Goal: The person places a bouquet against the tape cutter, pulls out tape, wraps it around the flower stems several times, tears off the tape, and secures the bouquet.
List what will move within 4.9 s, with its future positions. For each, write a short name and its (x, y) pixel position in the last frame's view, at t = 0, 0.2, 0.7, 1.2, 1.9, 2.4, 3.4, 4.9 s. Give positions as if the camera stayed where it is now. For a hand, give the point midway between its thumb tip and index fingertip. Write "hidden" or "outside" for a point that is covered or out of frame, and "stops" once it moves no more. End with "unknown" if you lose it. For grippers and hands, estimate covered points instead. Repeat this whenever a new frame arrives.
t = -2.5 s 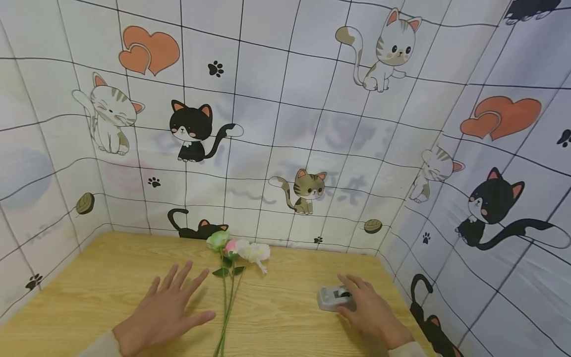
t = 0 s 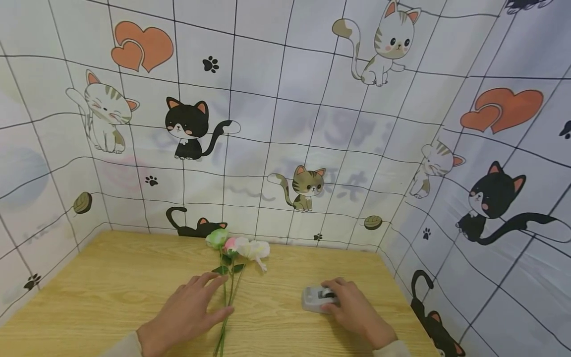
gray tape dispenser: (321, 299) (318, 299) (305, 302) (293, 304) (281, 305) stops
left hand: (234, 295) (237, 296) (238, 295) (240, 296) (250, 299) (261, 304) (277, 304) (275, 302)
right hand: (325, 298) (322, 299) (308, 301) (296, 303) (284, 304) stops

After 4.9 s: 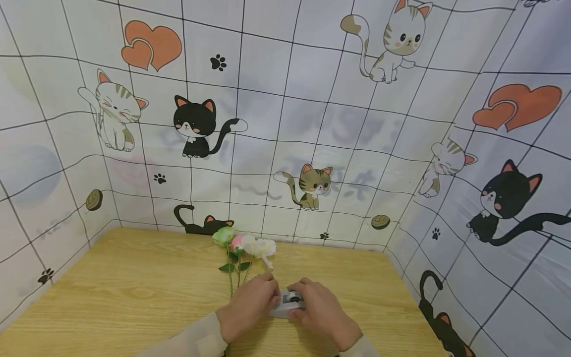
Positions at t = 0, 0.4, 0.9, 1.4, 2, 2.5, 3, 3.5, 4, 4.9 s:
left hand: (281, 300) (281, 300) (281, 299) (281, 297) (275, 296) (263, 290) (249, 285) (235, 283) (229, 285) (231, 291)

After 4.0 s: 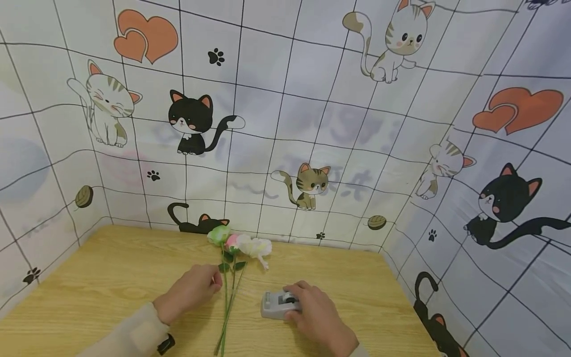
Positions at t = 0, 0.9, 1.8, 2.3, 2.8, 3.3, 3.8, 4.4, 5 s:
bouquet of artificial flowers: (232, 266) (232, 266) (232, 266) (234, 268) (235, 268) (234, 267) (237, 265) (241, 263) (245, 260)
left hand: (224, 286) (226, 291) (233, 304) (227, 303) (227, 303) (231, 303) unknown

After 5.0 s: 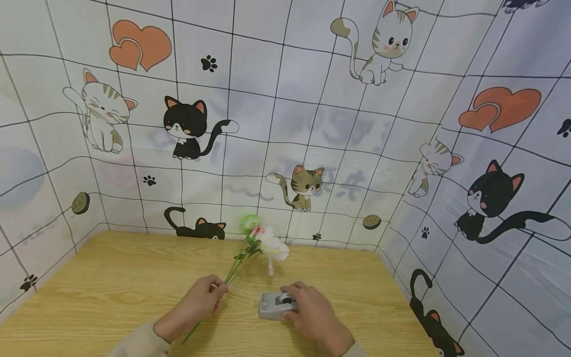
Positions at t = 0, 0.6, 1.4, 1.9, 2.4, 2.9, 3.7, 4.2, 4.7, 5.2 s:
left hand: (231, 289) (232, 289) (237, 290) (239, 290) (240, 291) (242, 283) stops
right hand: (283, 303) (284, 301) (245, 307) (230, 321) (230, 325) (232, 327) (236, 317) (234, 313) (235, 318) (236, 321)

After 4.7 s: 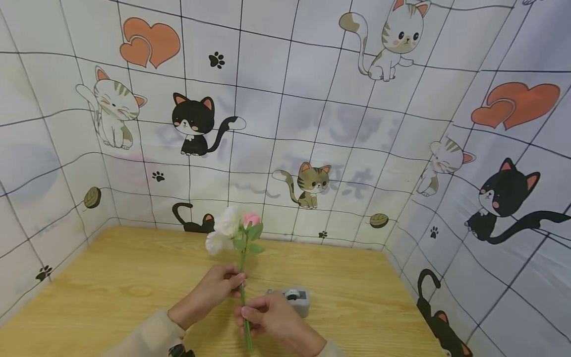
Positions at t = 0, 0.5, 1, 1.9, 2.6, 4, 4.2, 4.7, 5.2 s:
left hand: (249, 278) (248, 275) (250, 274) (253, 278) (252, 281) (256, 280) (259, 283) stops

